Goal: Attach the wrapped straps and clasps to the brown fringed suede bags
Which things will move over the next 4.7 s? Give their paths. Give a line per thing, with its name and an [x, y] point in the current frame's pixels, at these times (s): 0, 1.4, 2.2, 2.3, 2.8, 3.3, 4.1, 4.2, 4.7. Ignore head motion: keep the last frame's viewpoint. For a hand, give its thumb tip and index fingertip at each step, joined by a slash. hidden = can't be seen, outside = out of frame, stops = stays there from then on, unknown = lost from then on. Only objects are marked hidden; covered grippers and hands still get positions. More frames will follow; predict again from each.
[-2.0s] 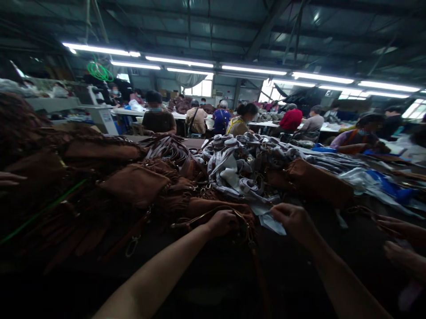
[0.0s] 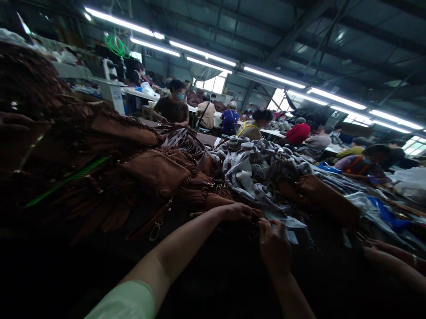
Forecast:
brown fringed suede bag: [230, 207] [252, 217] stops
coiled strap wrapped in white paper: [261, 192] [257, 191] [223, 199] stops
left hand: [252, 222]/[252, 221] [266, 197]/[268, 195] [251, 219]/[250, 209] [254, 221]/[253, 215] [255, 221]/[255, 221] [256, 223]/[253, 222] [260, 216]/[258, 216] stops
right hand: [261, 224]/[260, 221] [254, 227]/[249, 230] [255, 227]/[249, 225] [255, 227]/[250, 225] [259, 222]/[253, 224] [258, 224]/[251, 224] [273, 216]/[268, 215] [277, 214]/[270, 213] [283, 209]/[280, 207]

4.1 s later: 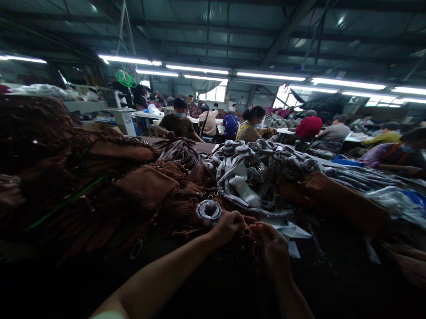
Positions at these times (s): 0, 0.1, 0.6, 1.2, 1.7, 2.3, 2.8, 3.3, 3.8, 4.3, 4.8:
brown fringed suede bag: [237, 229] [237, 228] [236, 229] [233, 227] [234, 228] [235, 228] [229, 226] [219, 244] [235, 232] [234, 226] [230, 227]
coiled strap wrapped in white paper: [208, 211] [208, 211] [208, 211] [208, 211] [208, 211] [208, 211] [210, 212] [229, 215] [211, 257] [225, 247] hidden
left hand: [246, 226]/[245, 226] [246, 227]/[245, 227] [245, 228]/[245, 227] [246, 234]/[243, 228] [246, 234]/[241, 227] [245, 238]/[241, 229] [211, 226]/[213, 215] [217, 237]/[222, 221] [210, 211]/[218, 211] [214, 215]/[218, 215] [210, 230]/[214, 226]
right hand: [258, 225]/[255, 224] [261, 222]/[257, 222] [267, 217]/[268, 213] [246, 231]/[245, 228] [246, 231]/[245, 229] [244, 236]/[242, 232] [240, 240]/[239, 230] [235, 234]/[234, 221] [228, 270]/[220, 264] [234, 248]/[227, 249] unknown

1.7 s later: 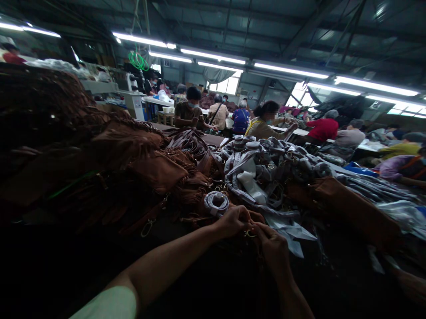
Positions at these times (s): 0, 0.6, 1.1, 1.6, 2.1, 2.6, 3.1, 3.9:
brown fringed suede bag: [242, 222] [243, 221] [238, 218] [229, 232] [244, 224] [243, 218] [240, 219] [233, 222]
coiled strap wrapped in white paper: [216, 202] [216, 202] [219, 203] [239, 208] [219, 245] [232, 238] hidden hidden
left hand: [255, 228]/[249, 221] [253, 232]/[249, 223] [220, 216]/[223, 207] [228, 227]/[234, 213] [220, 203]/[228, 203] [224, 207]/[228, 207] [219, 220]/[223, 216] [188, 229]/[193, 226]
right hand: [255, 226]/[252, 223] [251, 230]/[249, 226] [247, 233]/[247, 224] [244, 227]/[243, 215] [235, 259]/[228, 252] [242, 240]/[234, 240] unknown

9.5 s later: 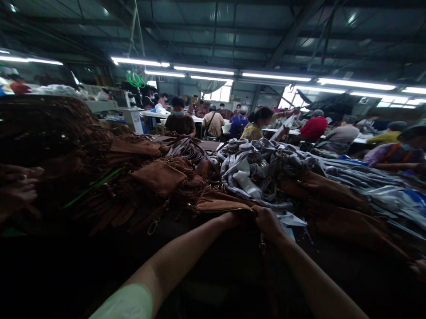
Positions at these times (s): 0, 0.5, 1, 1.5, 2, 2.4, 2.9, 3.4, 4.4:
right hand: [254, 216]/[248, 212] [254, 217]/[250, 217] [257, 217]/[252, 216] [248, 225]/[242, 218] [305, 216]/[309, 221] [301, 218]/[309, 221] [304, 212]/[308, 218] unknown

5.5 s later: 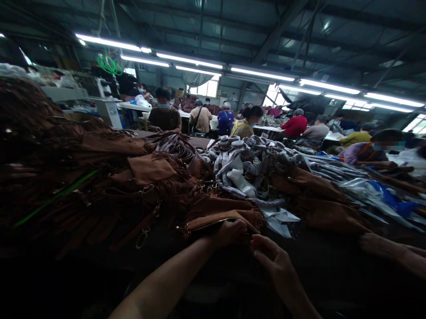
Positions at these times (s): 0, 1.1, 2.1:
brown fringed suede bag: [221, 215] [220, 210] [230, 213]
right hand: [256, 248]/[253, 238] [245, 213]/[242, 213] [244, 212]/[240, 214]

